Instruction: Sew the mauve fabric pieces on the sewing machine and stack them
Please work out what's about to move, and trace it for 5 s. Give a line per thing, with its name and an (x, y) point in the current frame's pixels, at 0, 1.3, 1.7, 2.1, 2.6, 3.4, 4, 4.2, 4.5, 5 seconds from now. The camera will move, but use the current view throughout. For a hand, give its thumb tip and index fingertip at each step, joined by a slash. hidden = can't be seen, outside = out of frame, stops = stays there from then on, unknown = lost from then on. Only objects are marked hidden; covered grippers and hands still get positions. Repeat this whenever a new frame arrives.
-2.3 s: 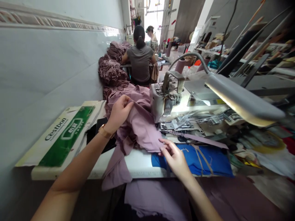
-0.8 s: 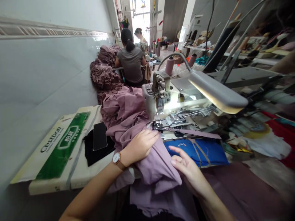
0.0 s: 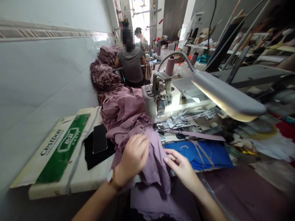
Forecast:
mauve fabric piece: (148, 152) (148, 167) (148, 164) (148, 160) (149, 152) (139, 131) (143, 141) (141, 137) (136, 127) (133, 123)
left hand: (148, 151)/(153, 149) (141, 179)/(152, 173) (144, 169)/(148, 155) (141, 141)/(140, 134) (143, 117)/(144, 114) (140, 110)/(137, 111) (131, 123)/(130, 128) (132, 116)/(132, 120) (129, 101)/(129, 103) (155, 148)/(159, 142)

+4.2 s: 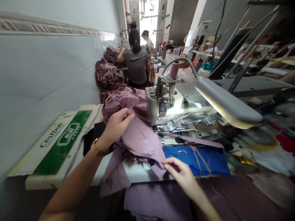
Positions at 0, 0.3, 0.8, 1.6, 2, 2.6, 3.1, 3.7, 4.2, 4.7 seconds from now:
mauve fabric piece: (141, 138) (136, 127) (134, 123) (130, 114) (127, 118) stops
mauve fabric piece: (156, 200) (156, 200) (156, 200) (156, 200) (152, 209) outside outside hidden outside hidden
left hand: (134, 116)/(133, 120) (131, 101)/(131, 103) (154, 150)/(158, 144) (132, 127)/(133, 127) (147, 177)/(152, 173) outside (143, 194)/(146, 188) (152, 174)/(156, 175) (152, 151)/(160, 146) (149, 148)/(160, 142)
right hand: (165, 165)/(163, 165) (160, 152)/(158, 152) (160, 146)/(157, 142) (162, 191)/(159, 188) (160, 187)/(156, 184) (161, 196)/(160, 199) (157, 197)/(157, 201) (163, 186)/(162, 170) (160, 141)/(160, 143) (164, 183)/(162, 183)

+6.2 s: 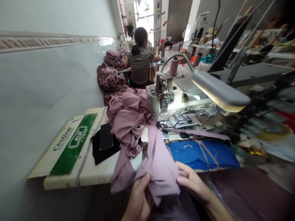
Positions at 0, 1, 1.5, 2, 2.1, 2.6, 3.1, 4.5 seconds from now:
mauve fabric piece: (159, 166) (156, 157) (150, 143) (150, 136) (148, 135) (151, 145) (145, 136) (142, 137)
left hand: (151, 173)/(160, 176) (148, 129)/(144, 131) unknown
right hand: (177, 179)/(173, 176) (175, 185)/(176, 187) (171, 166)/(168, 158) (163, 153)/(162, 151) (161, 159)/(160, 159) (178, 172)/(176, 173) (170, 153)/(167, 153) (155, 150)/(154, 152)

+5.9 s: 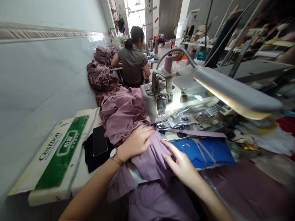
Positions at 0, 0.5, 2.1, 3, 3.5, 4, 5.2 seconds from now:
mauve fabric piece: (150, 157) (147, 152) (161, 177) (154, 153) (144, 138) (144, 137) (131, 121)
left hand: (150, 138)/(158, 131) (121, 145)/(123, 138) (149, 169)/(150, 173) (140, 125)/(142, 118) unknown
right hand: (165, 153)/(161, 140) (165, 163)/(160, 163) unknown

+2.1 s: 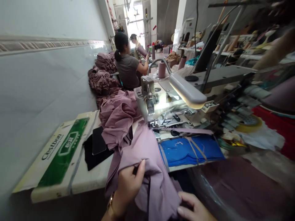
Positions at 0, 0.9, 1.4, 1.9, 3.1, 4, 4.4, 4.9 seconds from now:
mauve fabric piece: (150, 166) (146, 147) (138, 135) (138, 134) (127, 120) (122, 118) (119, 121) (119, 121)
mauve fabric piece: (151, 196) (151, 196) (151, 196) (151, 196) (151, 196) (151, 196) (154, 201) (155, 204)
left hand: (142, 163)/(143, 167) (135, 124)/(138, 118) unknown

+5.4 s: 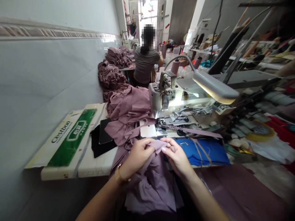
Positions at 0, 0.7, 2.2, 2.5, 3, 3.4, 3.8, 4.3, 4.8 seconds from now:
mauve fabric piece: (153, 179) (161, 180) (155, 172) (158, 166) (162, 165) (162, 161) (160, 161) (164, 165) (161, 159)
left hand: (155, 147)/(161, 147) (157, 152)/(156, 145) (155, 134)/(159, 131) (155, 136)/(162, 133) (154, 136)/(162, 131) (152, 134)/(161, 130) (151, 124)/(157, 121) (158, 166)/(175, 178) (153, 165)/(156, 166)
right hand: (162, 148)/(162, 140) (158, 150)/(155, 144) (162, 145)/(164, 149) (162, 154)/(158, 155) (168, 152)/(164, 147) (167, 154)/(167, 156) (165, 154)/(165, 157) (178, 193)/(168, 188) (178, 194)/(171, 190)

